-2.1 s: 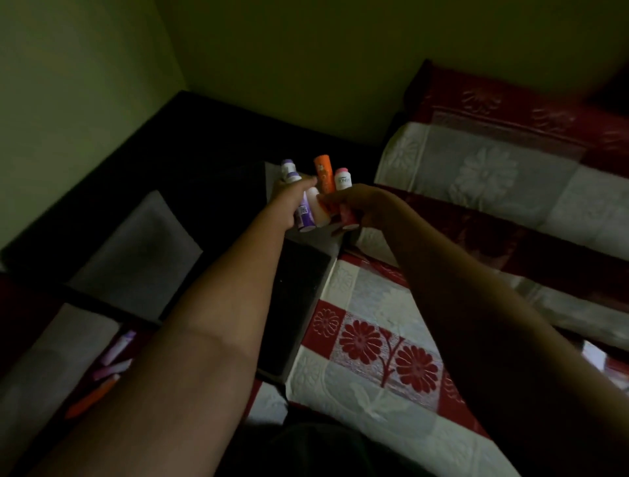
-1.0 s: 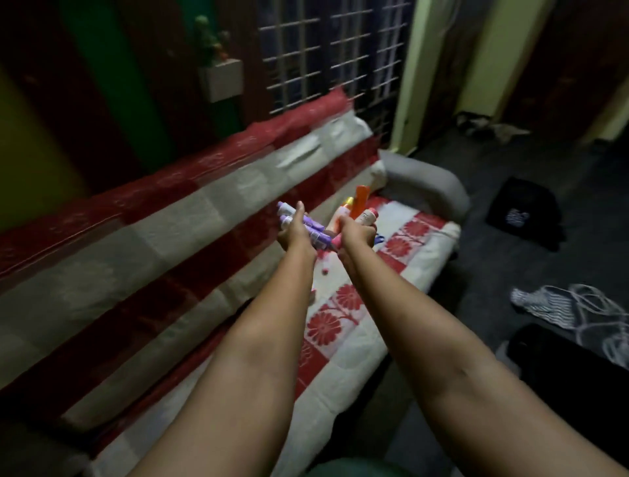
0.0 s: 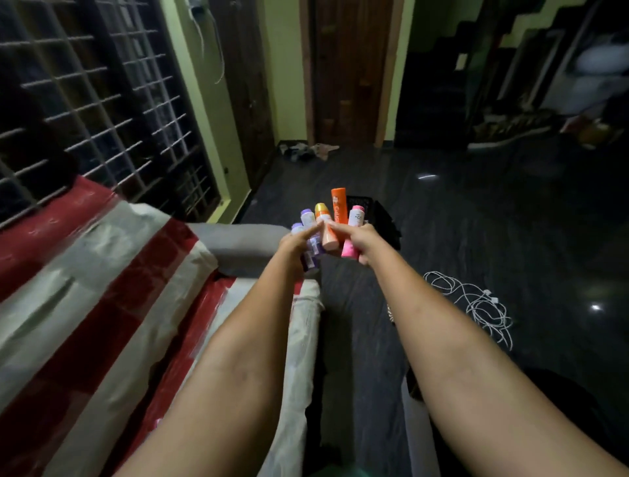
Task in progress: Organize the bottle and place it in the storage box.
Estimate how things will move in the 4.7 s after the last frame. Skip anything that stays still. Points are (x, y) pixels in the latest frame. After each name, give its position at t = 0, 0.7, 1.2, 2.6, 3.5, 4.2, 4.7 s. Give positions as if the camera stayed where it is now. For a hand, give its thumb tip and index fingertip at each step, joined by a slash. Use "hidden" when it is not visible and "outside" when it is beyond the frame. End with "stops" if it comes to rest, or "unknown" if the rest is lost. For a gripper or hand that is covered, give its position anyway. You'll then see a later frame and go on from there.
pair of purple and white bottles: (307, 236) (364, 149) (375, 128) (351, 116) (363, 160) (356, 219) (356, 220)
bunch of orange and pink bottles: (340, 224) (389, 141) (394, 119) (367, 101) (364, 150) (358, 213) (360, 215)
left hand: (328, 219)/(314, 236) (385, 140)/(375, 152) (391, 120)/(382, 131) (360, 111)/(354, 115) (362, 157)/(362, 157) (358, 215)/(357, 218) (357, 216)/(357, 218)
right hand: (326, 227)/(332, 231) (379, 140)/(384, 151) (388, 122)/(392, 126) (365, 109)/(361, 112) (365, 156)/(362, 158) (359, 215)/(358, 214) (360, 214)/(359, 213)

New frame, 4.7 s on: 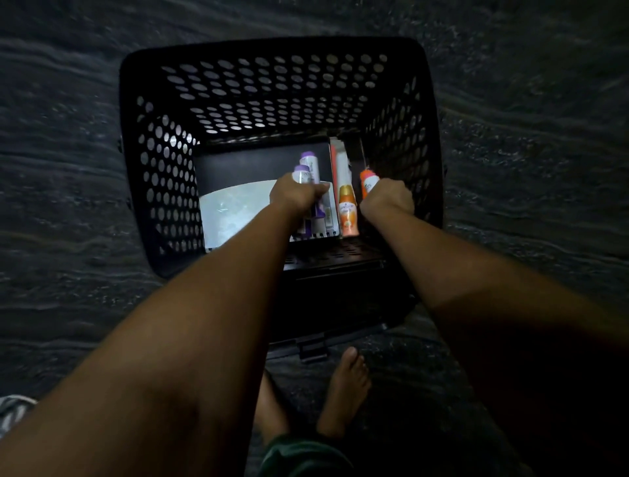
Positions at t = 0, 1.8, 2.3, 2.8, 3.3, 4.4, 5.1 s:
pair of purple and white bottles: (308, 185) (349, 157) (360, 150) (360, 150) (360, 150) hidden hidden
left hand: (330, 186)/(316, 187) (361, 171)/(355, 159) (348, 158)/(346, 150) unknown
right hand: (373, 200)/(384, 193) (371, 182)/(363, 179) (375, 177)/(382, 171) unknown

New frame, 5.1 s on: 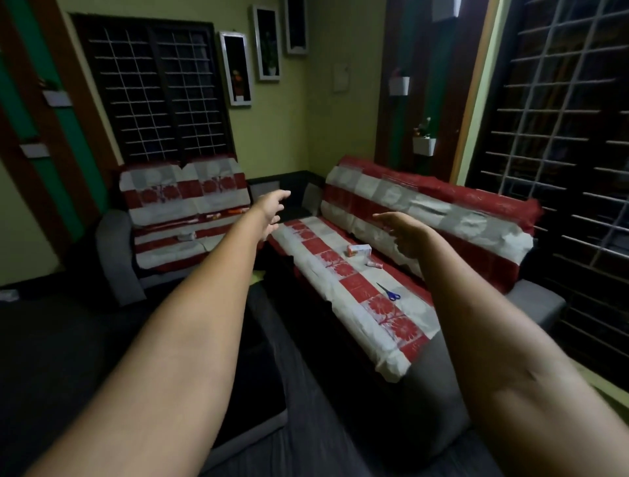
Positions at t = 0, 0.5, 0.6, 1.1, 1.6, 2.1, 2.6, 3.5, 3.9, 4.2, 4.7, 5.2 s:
small pink and white bottle: (374, 264) (374, 264) (374, 264) (374, 264) (374, 264) (376, 263) (378, 268) (403, 212) (432, 222) (456, 257) (515, 376) outside
blue-handled scissors: (389, 292) (389, 292) (389, 292) (389, 292) (389, 292) (386, 290) (388, 288) (404, 213) (427, 227) (438, 260) (499, 403) outside
left hand: (287, 193)/(284, 195) (298, 151)/(292, 155) (301, 152)/(294, 156) (330, 151)/(328, 155) (367, 197)/(368, 200) (371, 262)/(373, 262) (371, 267)/(374, 265) (399, 214)/(401, 212) (424, 222)/(427, 223) (444, 256)/(447, 259) (498, 374)/(492, 368) outside
right hand: (371, 218)/(378, 222) (365, 160)/(367, 165) (359, 160)/(360, 165) (365, 163)/(374, 168) (385, 219)/(390, 222) (386, 289)/(393, 291) (392, 289)/(392, 290) (405, 217)/(402, 216) (432, 224)/(428, 227) (447, 258)/(438, 255) (507, 400)/(495, 386) outside

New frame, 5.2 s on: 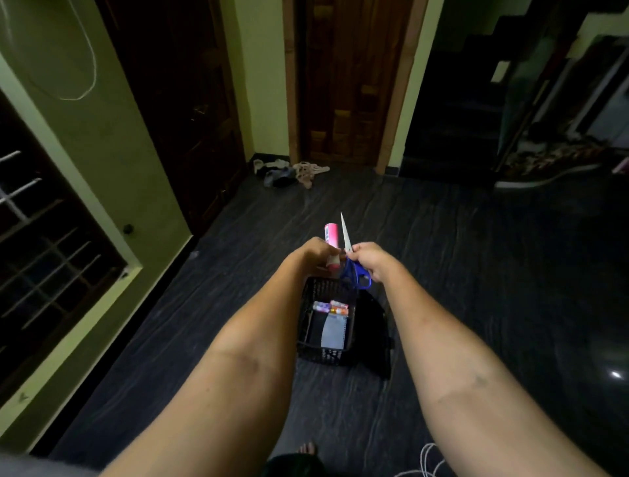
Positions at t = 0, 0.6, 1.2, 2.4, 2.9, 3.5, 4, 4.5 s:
small pink and white bottle: (332, 245) (333, 187) (313, 215) (324, 335) (326, 333) (331, 307) (331, 300) (337, 262)
blue-handled scissors: (351, 256) (347, 193) (322, 214) hidden hidden hidden (346, 326) (346, 326)
left hand: (337, 257)/(339, 259) (338, 188)/(340, 191) (316, 221)/(319, 220) (331, 336)/(324, 339) (333, 334)/(327, 338) (338, 306)/(334, 308) (337, 308)/(334, 306) (299, 265)/(296, 270)
right hand: (349, 259)/(346, 260) (348, 193)/(348, 191) (320, 223)/(321, 217) (345, 330)/(343, 336) (340, 333)/(337, 337) (331, 310)/(331, 311) (334, 300)/(334, 301) (320, 254)/(319, 258)

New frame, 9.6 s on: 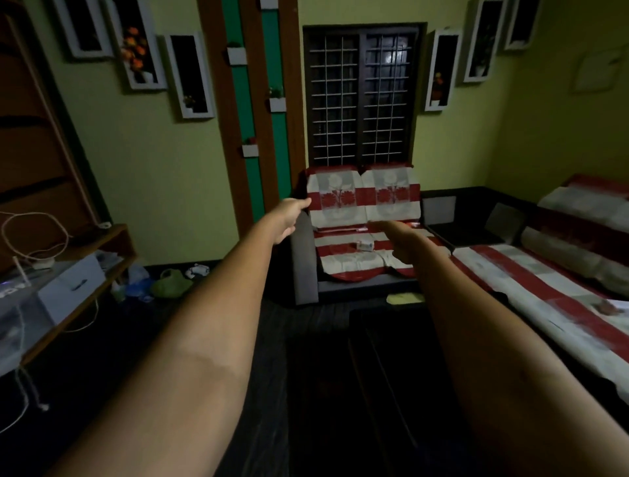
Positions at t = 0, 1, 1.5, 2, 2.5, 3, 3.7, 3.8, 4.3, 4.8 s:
lilac and white bottle: hidden (361, 228) (361, 228) (361, 228) (361, 228) (366, 226) (367, 225) (368, 225) (383, 220) (387, 223)
peach bottle with gold cap: hidden (384, 226) (384, 226) (384, 226) (384, 226) (384, 226) (376, 230) (378, 231) (391, 223) (399, 225)
left hand: (312, 201)/(304, 203) (298, 136)/(298, 138) (323, 137)/(324, 140) (346, 142)/(346, 144) (366, 173)/(368, 174) (367, 227)/(368, 227) (371, 219)/(370, 225) (373, 220)/(369, 225) (389, 214)/(387, 224) (392, 224)/(393, 226)
right hand: (365, 223)/(375, 226) (335, 147)/(344, 153) (349, 145)/(357, 151) (367, 149)/(373, 154) (381, 180)/(384, 184) (384, 223)/(388, 225) (379, 231)/(377, 226) (379, 230)/(380, 226) (385, 221)/(388, 224) (394, 222)/(399, 226)

